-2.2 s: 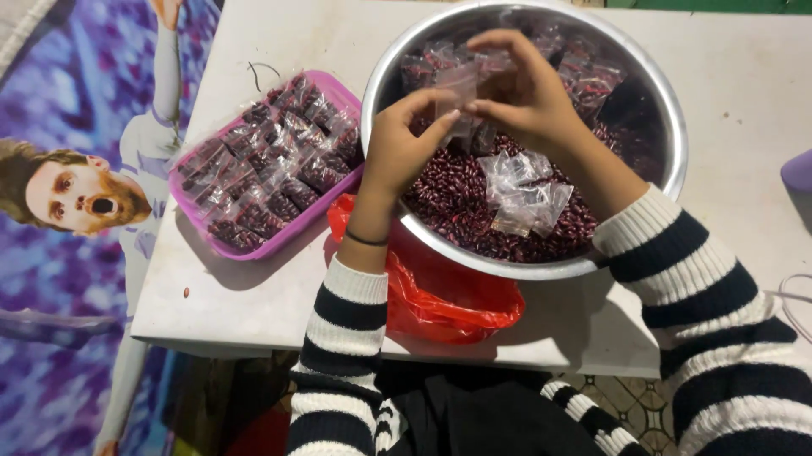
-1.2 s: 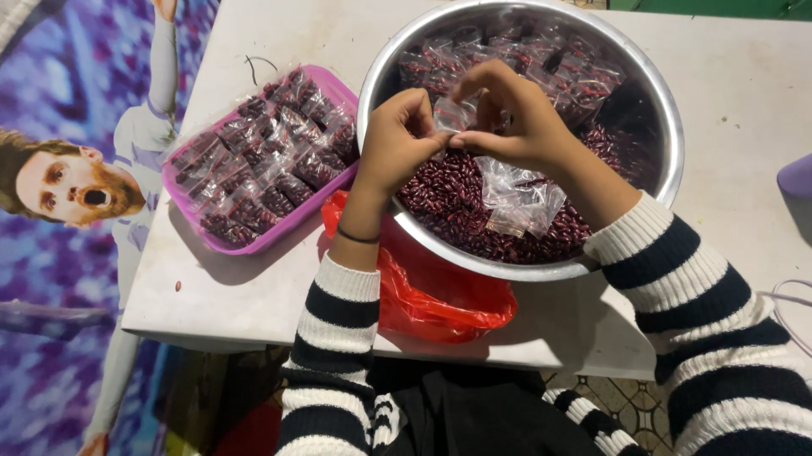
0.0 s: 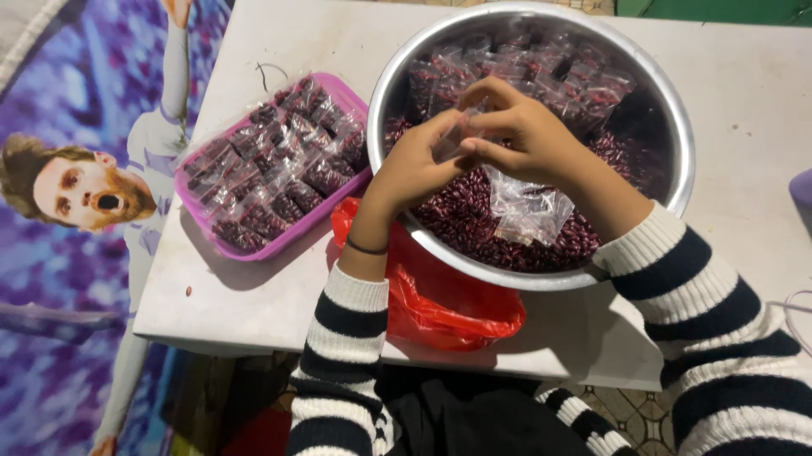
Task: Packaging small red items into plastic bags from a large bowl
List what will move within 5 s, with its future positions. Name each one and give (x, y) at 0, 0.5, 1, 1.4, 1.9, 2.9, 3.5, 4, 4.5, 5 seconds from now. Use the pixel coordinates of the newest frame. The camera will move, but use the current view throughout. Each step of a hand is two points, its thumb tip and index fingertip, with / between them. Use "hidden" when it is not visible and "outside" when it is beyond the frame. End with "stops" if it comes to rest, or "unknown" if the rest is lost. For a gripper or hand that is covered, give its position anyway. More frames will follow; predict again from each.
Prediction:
small clear zip bag: (457, 134) (461, 142) (463, 145) (456, 126) (443, 118) (467, 170) (468, 170) (467, 164) (468, 167) (466, 157)
left hand: (483, 153)/(473, 146) (491, 166)/(476, 143) (473, 178)/(468, 134) (480, 141)/(461, 125) (472, 121)/(460, 105) (466, 189)/(460, 166) (474, 180)/(459, 165) (472, 183)/(454, 165) (473, 180)/(456, 163) (475, 175)/(461, 154)
right hand: (462, 148)/(455, 144) (469, 132)/(472, 155) (467, 125)/(480, 150) (486, 108)/(467, 116) (461, 233)/(441, 208) (475, 167)/(475, 156) (471, 171)/(470, 154) (485, 149)/(468, 130) (503, 153)/(466, 120) (483, 152)/(472, 103)

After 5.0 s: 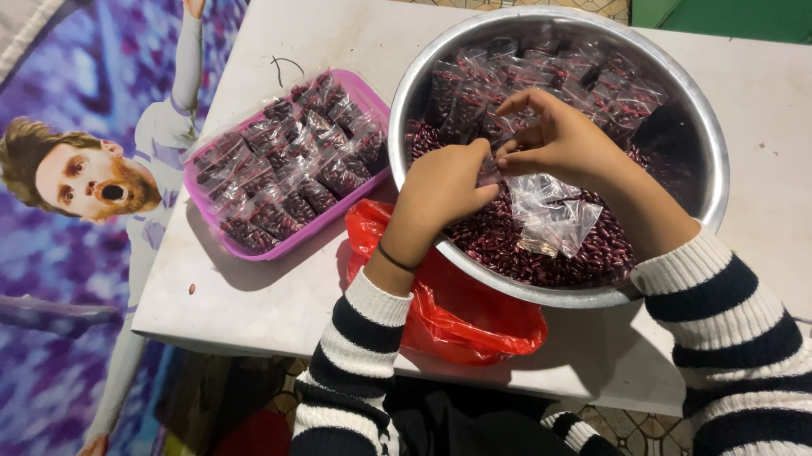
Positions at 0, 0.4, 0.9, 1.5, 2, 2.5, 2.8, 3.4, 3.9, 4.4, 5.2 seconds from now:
small clear zip bag: (488, 170) (487, 169) (467, 138) (479, 155) (486, 182) (486, 177) (486, 173) (485, 171) (487, 157) (463, 136) (482, 160)
left hand: (497, 188)/(482, 165) (495, 184)/(480, 165) (496, 145)/(475, 132) (496, 171)/(482, 154) (488, 197)/(483, 174) (491, 191)/(476, 175) (493, 188)/(473, 175) (485, 188)/(478, 171) (505, 181)/(491, 169) (496, 139)/(478, 132) (497, 182)/(484, 164)
right hand: (508, 166)/(498, 114) (522, 153)/(497, 117) (495, 236)/(473, 214) (493, 195)/(500, 188) (490, 183)/(490, 168) (502, 163)/(487, 147) (509, 163)/(488, 133) (494, 162)/(485, 134) (498, 158)/(484, 119) (500, 223)/(476, 203) (496, 161)/(494, 143)

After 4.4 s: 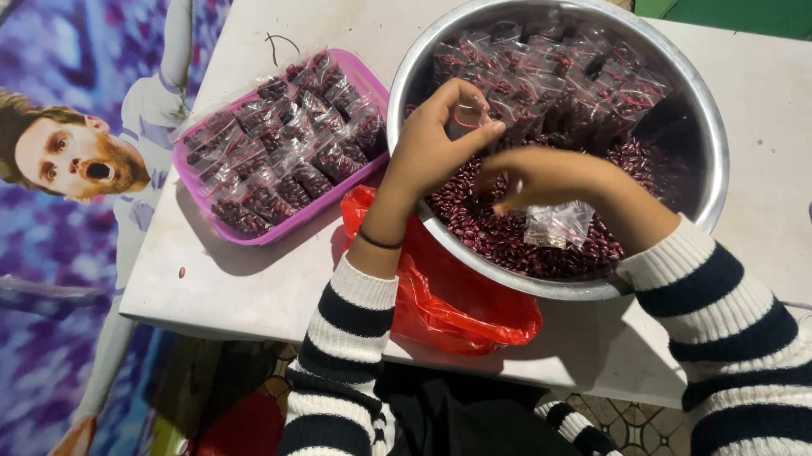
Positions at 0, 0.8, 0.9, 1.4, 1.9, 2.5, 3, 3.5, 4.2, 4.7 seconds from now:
small clear zip bag: (466, 120) (483, 147) (484, 152) (482, 153) (481, 142) (480, 148) (481, 158) (485, 150) (480, 139) (484, 144)
left hand: (500, 125)/(481, 117) (498, 170)/(485, 151) (500, 173)/(485, 153) (493, 170)/(476, 155) (497, 163)/(484, 145) (492, 169)/(478, 153) (497, 174)/(475, 155) (488, 166)/(482, 149) (499, 158)/(487, 137) (482, 165)/(483, 143)
right hand: (498, 212)/(474, 191) (498, 148)/(496, 129) (492, 154)/(487, 134) (507, 149)/(479, 127) (509, 164)/(494, 147) (502, 174)/(498, 157) (509, 156)/(487, 135) (521, 134)/(501, 114) (497, 221)/(502, 211) (520, 132)/(499, 97)

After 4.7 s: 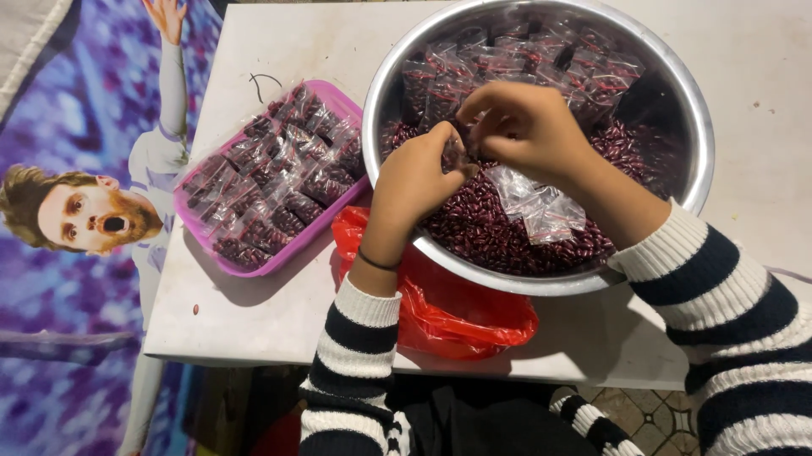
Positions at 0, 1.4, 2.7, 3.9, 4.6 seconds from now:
small clear zip bag: (457, 155) (448, 122) (436, 140) (448, 149) (450, 152)
left hand: (458, 175)/(456, 154) (443, 140)/(418, 98) (433, 133)/(408, 87) (458, 168)/(467, 155) (481, 163)/(452, 145)
right hand: (488, 139)/(461, 109) (474, 119)/(464, 110) (464, 145)/(450, 120) (463, 151)/(466, 143) (486, 223)/(480, 209)

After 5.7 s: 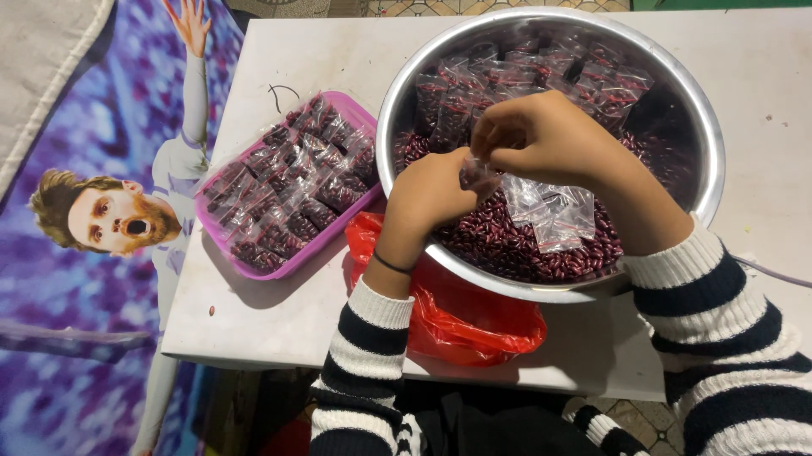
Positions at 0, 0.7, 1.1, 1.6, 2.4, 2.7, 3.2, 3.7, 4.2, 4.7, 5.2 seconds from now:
small clear zip bag: (477, 175) (488, 156) (482, 162) (489, 171) (542, 127) (533, 142) (538, 135) stops
small clear zip bag: (520, 198) (520, 198) (520, 198) (520, 198) (520, 198) (520, 198) (502, 193) (464, 158) (473, 157) stops
left hand: (478, 193)/(472, 180) (494, 167)/(464, 171) (493, 176)/(464, 177) (474, 191)/(469, 179) (490, 167)/(469, 158) (490, 169)/(467, 166) (484, 173)/(466, 166) (484, 167)/(475, 144) (483, 179)/(494, 137) (472, 169)/(479, 130) (482, 181)/(495, 129)
right hand: (490, 162)/(474, 152) (490, 253)/(481, 234) (503, 163)/(495, 149) (494, 147)/(479, 138) (579, 121)/(554, 108) (557, 126)/(553, 108) (512, 217)/(519, 200) (488, 167)/(486, 185) (485, 174)/(487, 183) (482, 163)/(471, 178) (490, 159)/(496, 177)

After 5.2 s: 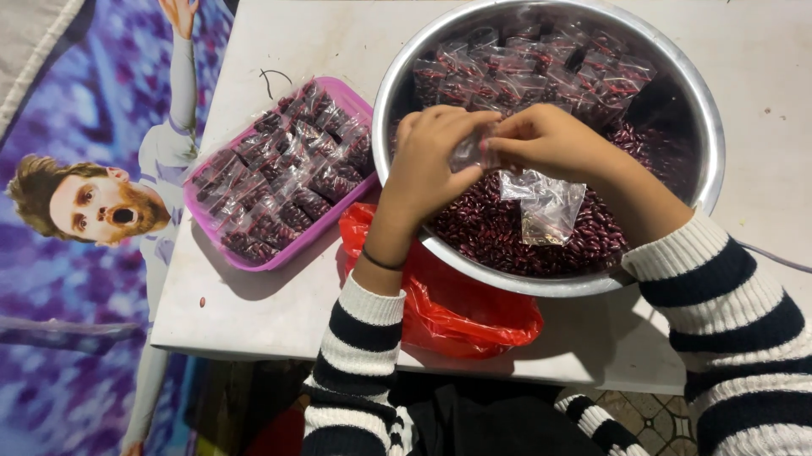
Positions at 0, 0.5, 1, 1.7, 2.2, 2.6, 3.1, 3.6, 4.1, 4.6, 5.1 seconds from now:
small clear zip bag: (472, 151) (449, 129) (454, 130) (468, 151) (464, 146) (465, 150) (468, 154) (464, 151) (459, 149) (456, 146) (428, 124)
left hand: (479, 173)/(493, 119) (461, 145)/(466, 103) (466, 150)/(464, 105) (473, 170)/(474, 132) (484, 165)/(472, 131) (482, 164)/(469, 130) (452, 172)/(459, 145) (498, 163)/(469, 146) (490, 157)/(463, 144) (484, 157)/(467, 130) (459, 120)/(437, 108)
right hand: (487, 150)/(493, 169) (475, 191)/(453, 160) (479, 229)/(467, 223) (494, 127)/(490, 127) (488, 128)/(470, 127) (486, 134)/(467, 131) (478, 154)/(482, 137) (478, 131)/(471, 125) (478, 134)/(465, 130) (477, 137)/(462, 135) (482, 180)/(462, 162)

